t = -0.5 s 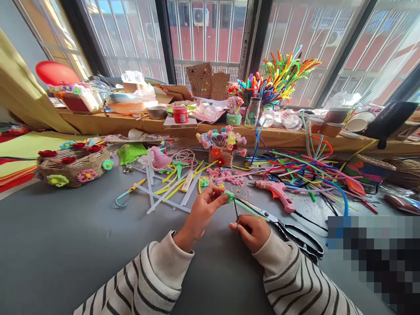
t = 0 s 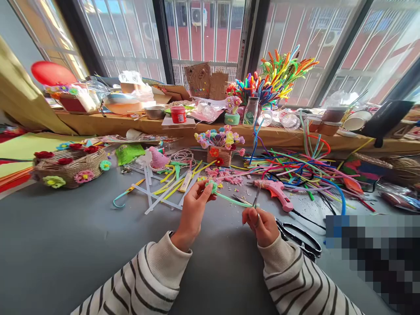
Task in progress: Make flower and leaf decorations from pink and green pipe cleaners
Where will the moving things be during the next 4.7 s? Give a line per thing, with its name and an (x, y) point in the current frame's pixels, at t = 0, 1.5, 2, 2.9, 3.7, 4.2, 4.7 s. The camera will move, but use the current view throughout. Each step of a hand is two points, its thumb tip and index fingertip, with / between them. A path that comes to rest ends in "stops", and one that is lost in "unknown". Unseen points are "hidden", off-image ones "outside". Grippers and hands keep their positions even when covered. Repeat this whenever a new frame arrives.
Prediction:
green pipe cleaner flower with stem: (218, 193) (225, 203) (223, 203) stops
small metal scissors: (255, 203) (233, 217) stops
left hand: (211, 186)/(211, 183) (226, 195)/(224, 196) (223, 195)/(223, 194) (221, 193)/(221, 194) (222, 193)/(222, 194) (224, 194)/(224, 195) (222, 193)/(220, 193)
right hand: (253, 209)/(245, 225) (227, 226)/(241, 237) (228, 224)/(244, 236) (225, 230)/(242, 239) stops

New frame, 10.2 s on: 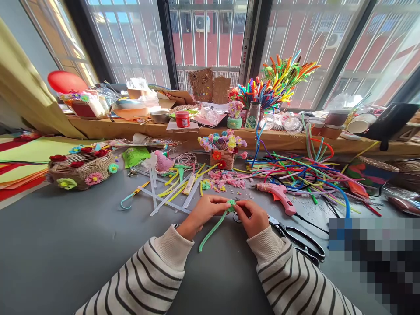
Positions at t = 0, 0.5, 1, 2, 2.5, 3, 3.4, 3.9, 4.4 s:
green pipe cleaner flower with stem: (230, 207) (230, 203) (231, 199) (229, 201) (229, 199) (229, 198) (231, 198) stops
left hand: (232, 206)/(233, 203) (232, 203)/(233, 201) (225, 194)/(230, 196) (231, 204)/(231, 204) stops
right hand: (236, 206)/(234, 206) (235, 202)/(232, 202) (238, 200)/(238, 198) (235, 203)/(235, 208) (235, 202)/(232, 203) (234, 203)/(232, 207) (235, 201)/(232, 202) stops

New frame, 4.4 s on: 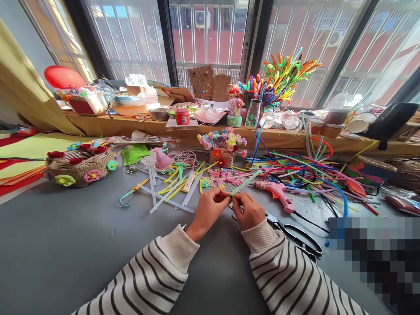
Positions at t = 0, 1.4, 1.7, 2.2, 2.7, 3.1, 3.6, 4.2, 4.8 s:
green pipe cleaner flower with stem: (232, 194) (231, 201) (229, 201) (225, 201) (229, 192) (227, 189) (218, 186) (231, 198) (231, 199)
left hand: (231, 200)/(230, 198) (229, 192)/(237, 203) (229, 192)/(238, 205) (227, 188)/(228, 210) (231, 194)/(229, 193) (230, 195)/(229, 192) (225, 190)/(227, 192) (236, 202)/(240, 206) (234, 203)/(237, 203)
right hand: (236, 198)/(233, 199) (236, 195)/(240, 205) (236, 195)/(239, 205) (235, 196)/(237, 206) (238, 193)/(237, 199) (237, 195)/(234, 196) (236, 195)/(235, 193) (238, 196)/(234, 196) (237, 198)/(234, 198)

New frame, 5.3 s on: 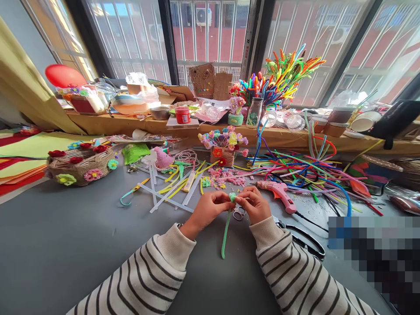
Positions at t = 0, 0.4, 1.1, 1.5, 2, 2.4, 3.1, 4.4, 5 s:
green pipe cleaner flower with stem: (232, 199) (232, 199) (228, 190) (232, 194) (231, 194) (232, 195) stops
left hand: (236, 205)/(235, 205) (236, 205)/(235, 204) (226, 192)/(230, 187) (231, 202)/(238, 191) (230, 199)/(236, 194) (231, 199)/(235, 196) (230, 199)/(233, 196) (230, 202)/(234, 200) (230, 202)/(234, 200)
right hand: (237, 197)/(236, 199) (236, 199)/(236, 199) (238, 196)/(236, 195) (238, 198)/(235, 198) (238, 200)/(233, 198) (238, 200)/(234, 203) (235, 201)/(232, 203) (235, 203)/(234, 208) (235, 204)/(233, 209)

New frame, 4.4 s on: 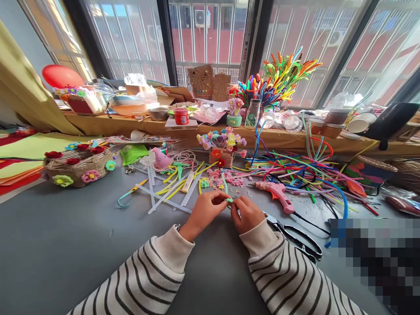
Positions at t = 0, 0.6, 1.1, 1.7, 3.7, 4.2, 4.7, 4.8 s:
green pipe cleaner flower with stem: (229, 199) (229, 199) (226, 200) (230, 213) (218, 194) (217, 195) (219, 201) (220, 205)
small metal scissors: (232, 211) (232, 211) (232, 211) (232, 211) (234, 216) (233, 199) (230, 203) (230, 204)
left hand: (228, 203)/(232, 201) (228, 203)/(232, 201) (228, 195)/(229, 200) (235, 210)/(232, 211) (221, 189)/(223, 192) (220, 187)/(223, 190) (225, 191)/(226, 201) (226, 193)/(227, 203)
right hand: (234, 204)/(232, 209) (233, 205)/(232, 210) (230, 206)/(229, 210) (235, 197)/(233, 199) (243, 221)/(240, 216) (233, 204)/(234, 209) (227, 208)/(226, 219) (227, 209)/(228, 220)

